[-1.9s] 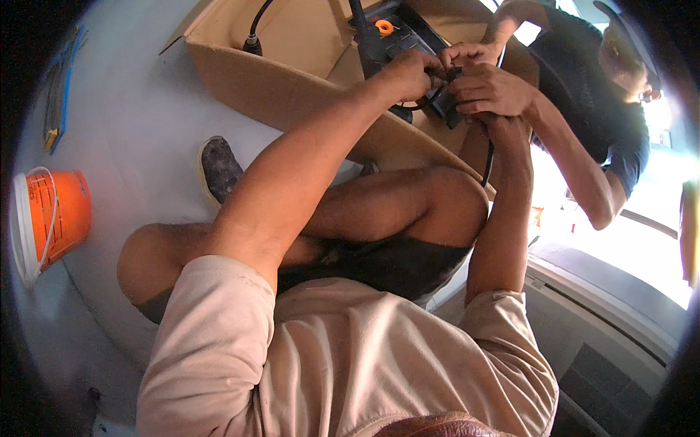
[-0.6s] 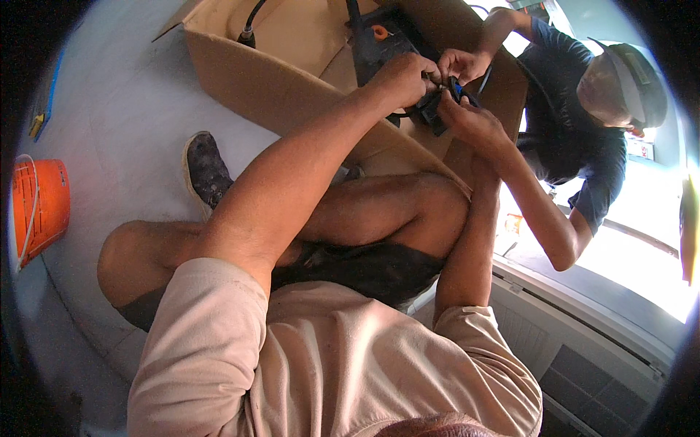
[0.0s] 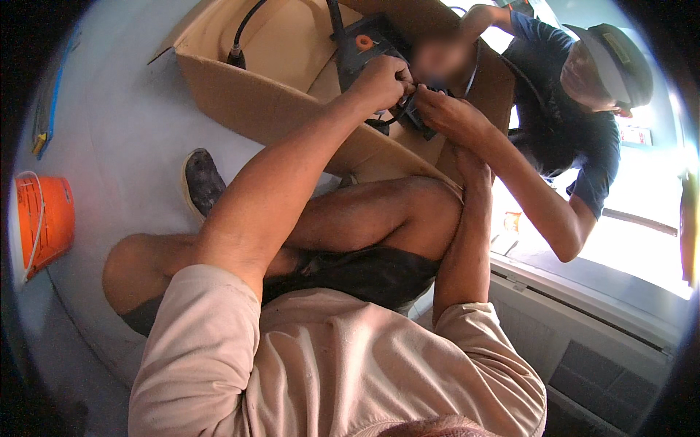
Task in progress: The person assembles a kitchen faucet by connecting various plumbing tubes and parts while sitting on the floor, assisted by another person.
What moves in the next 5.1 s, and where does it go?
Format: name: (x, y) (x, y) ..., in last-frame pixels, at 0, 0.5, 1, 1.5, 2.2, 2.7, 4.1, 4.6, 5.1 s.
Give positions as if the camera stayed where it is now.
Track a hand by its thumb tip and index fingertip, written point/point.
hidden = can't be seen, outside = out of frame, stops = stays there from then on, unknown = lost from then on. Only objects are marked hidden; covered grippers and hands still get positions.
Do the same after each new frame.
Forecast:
black kitchen faucet with hoses: (350, 60) (350, 58) (354, 51) (368, 69) (369, 82) (347, 78) (421, 28) (483, 23) (483, 23)
left hand: (410, 86)/(406, 84) (408, 87)/(402, 85) (391, 72)/(394, 75) (320, 70)/(340, 68) (165, 237)/(166, 232) (257, 216)/(254, 212) (391, 26)/(404, 44) (422, 63)/(422, 72) (408, 70)/(410, 71)
right hand: (435, 109)/(427, 99) (421, 94)/(410, 85) (408, 103)/(408, 89) (434, 120)/(444, 110) (471, 162)/(466, 144) (473, 171)/(477, 169) (515, 191)/(521, 192) (470, 105)/(485, 84) (437, 140)/(442, 137)

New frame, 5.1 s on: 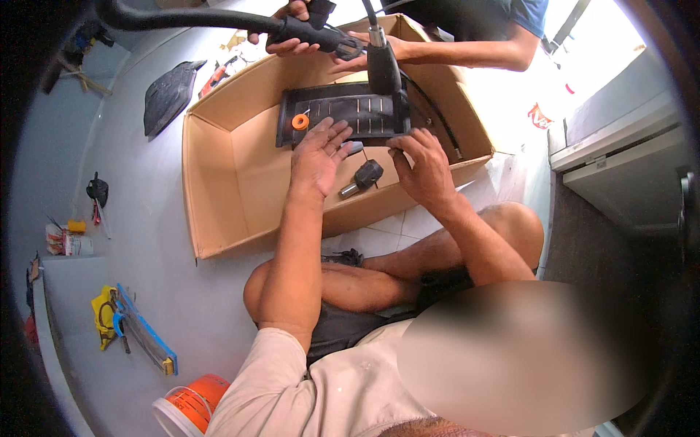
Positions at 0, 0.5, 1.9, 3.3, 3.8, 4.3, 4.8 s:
grey plastic threaded fitting: (353, 147) (353, 147) (353, 147) (353, 147) (349, 149) (375, 124) (410, 149)
left hand: (326, 129)/(332, 122) (303, 152)/(311, 144) (310, 159)/(316, 163) (228, 138)/(238, 141) (235, 136)/(248, 135) (255, 131)/(267, 136) (323, 139)/(326, 151)
right hand: (397, 153)/(396, 147) (384, 162)/(382, 155) (378, 173)/(382, 167) (372, 151)/(362, 146) (359, 152)/(356, 152) (374, 133)/(371, 114) (402, 156)/(413, 120)

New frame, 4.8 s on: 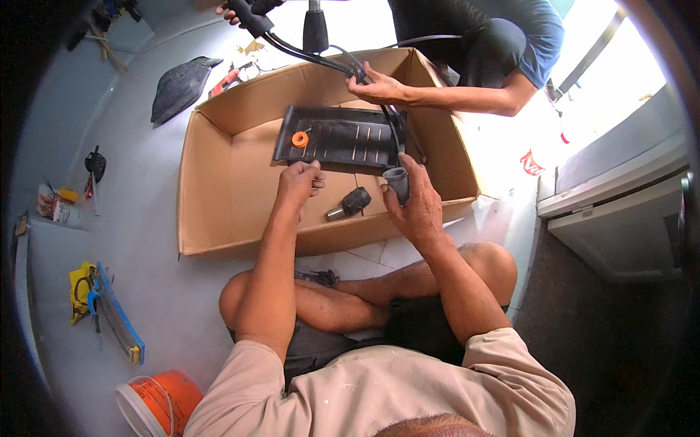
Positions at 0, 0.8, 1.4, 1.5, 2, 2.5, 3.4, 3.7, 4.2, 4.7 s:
left hand: (318, 161)/(319, 174) (326, 170)/(323, 179) stops
right hand: (390, 189)/(405, 156) (386, 194)/(399, 158) (385, 194)/(397, 159) (384, 195)/(396, 159) stops

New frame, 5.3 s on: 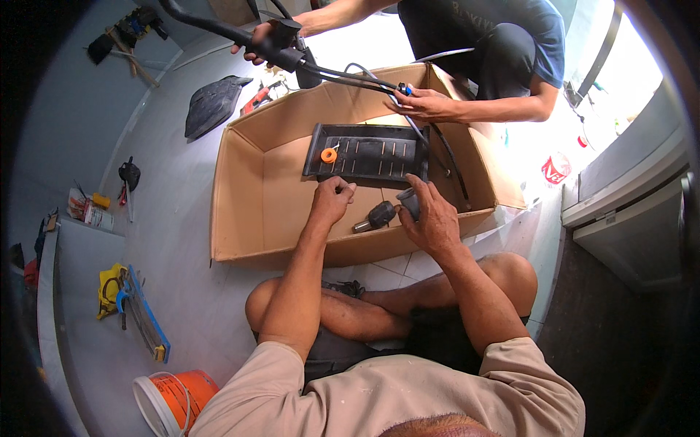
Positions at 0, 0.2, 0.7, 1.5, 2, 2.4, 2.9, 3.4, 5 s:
black kitchen faucet with hoses: (282, 57) (282, 57) (282, 57) (282, 57) (282, 57) (282, 57) (282, 57) (282, 57) (298, 128)
grey plastic threaded fitting: (410, 202) (410, 202) (409, 201) (409, 201) (419, 190) (413, 192) (426, 176) (414, 193) (412, 193)
left hand: (354, 184)/(349, 194) (354, 185)/(349, 194) (353, 186)/(348, 193) (353, 185)/(349, 192) (361, 158)/(365, 163) (353, 146)/(361, 148) outside (342, 158)/(355, 162) (320, 134)/(322, 130)
right hand: (406, 211)/(412, 176) (406, 210)/(413, 176) (405, 210)/(412, 177) (405, 210)/(413, 176) (411, 195)/(437, 156) (406, 198)/(431, 158) (423, 169)/(435, 157) (406, 194)/(417, 177) (406, 197)/(419, 171)

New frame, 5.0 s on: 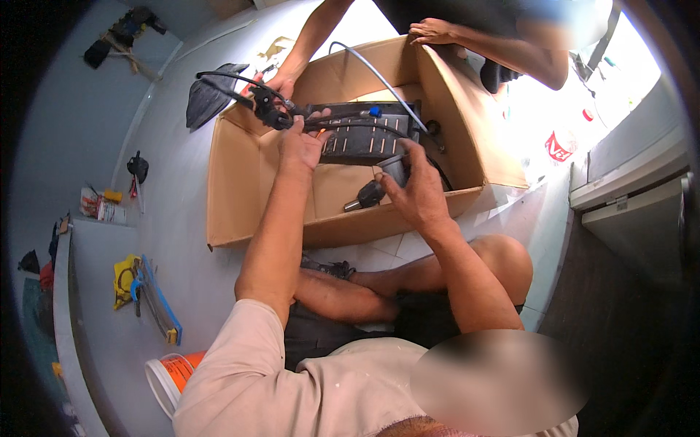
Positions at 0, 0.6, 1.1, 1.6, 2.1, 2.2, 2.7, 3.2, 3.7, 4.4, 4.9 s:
black kitchen faucet with hoses: (273, 114) (278, 140) (279, 149) (285, 163) (294, 163) (296, 166) (298, 172) (382, 215) (381, 214) (299, 166) (297, 168)
grey plastic threaded fitting: (394, 172) (401, 172) (370, 149) (421, 208) (442, 287) (432, 296) (407, 314) (394, 308) (386, 305) (382, 287) (377, 284)
left hand: (304, 115)/(306, 111) (318, 153)/(321, 145) (335, 148)/(341, 143) (348, 158)/(358, 155) (352, 166)/(363, 161) (347, 167)/(358, 163) (326, 153)/(329, 160) (323, 151)/(321, 157) (332, 153)/(337, 160) (344, 161)/(358, 160) (341, 163)/(354, 162)
right hand: (386, 176)/(401, 148) (392, 177)/(401, 153) (365, 165)/(359, 129) (396, 218)/(409, 184) (434, 293)/(448, 265) (425, 301)/(438, 273) (406, 326)/(411, 300) (391, 323)/(398, 301) (379, 318)/(389, 294) (376, 298)/(385, 272) (371, 294)/(379, 269)

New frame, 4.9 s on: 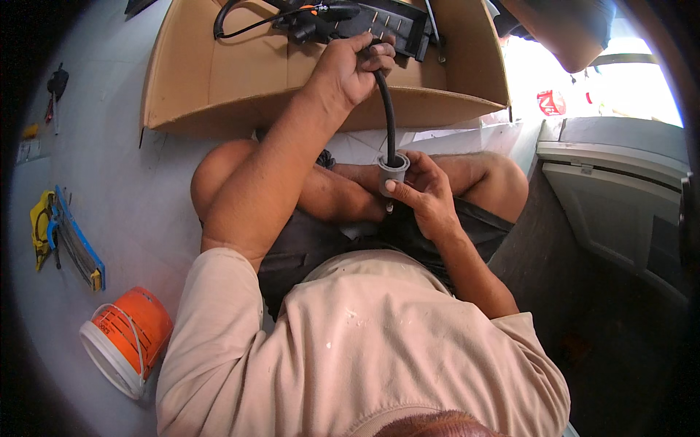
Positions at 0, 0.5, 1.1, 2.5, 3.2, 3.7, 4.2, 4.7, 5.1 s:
black kitchen faucet with hoses: (308, 26) (303, 26) (294, 16) (316, 25) (321, 28) (301, 9) outside outside hidden
grey plastic threaded fitting: (393, 174) (395, 165) (453, 223) hidden hidden hidden hidden hidden hidden
left hand: (373, 33)/(388, 37) (375, 36)/(391, 41) (365, 24)/(377, 28) (407, 57)/(408, 58) (410, 58)/(418, 56) (413, 55)/(424, 62) (378, 1)/outside outside outside
right hand: (388, 184)/(392, 158) (389, 176)/(393, 147) (456, 245)/(440, 219) outside (294, 14)/(310, 4) outside unknown

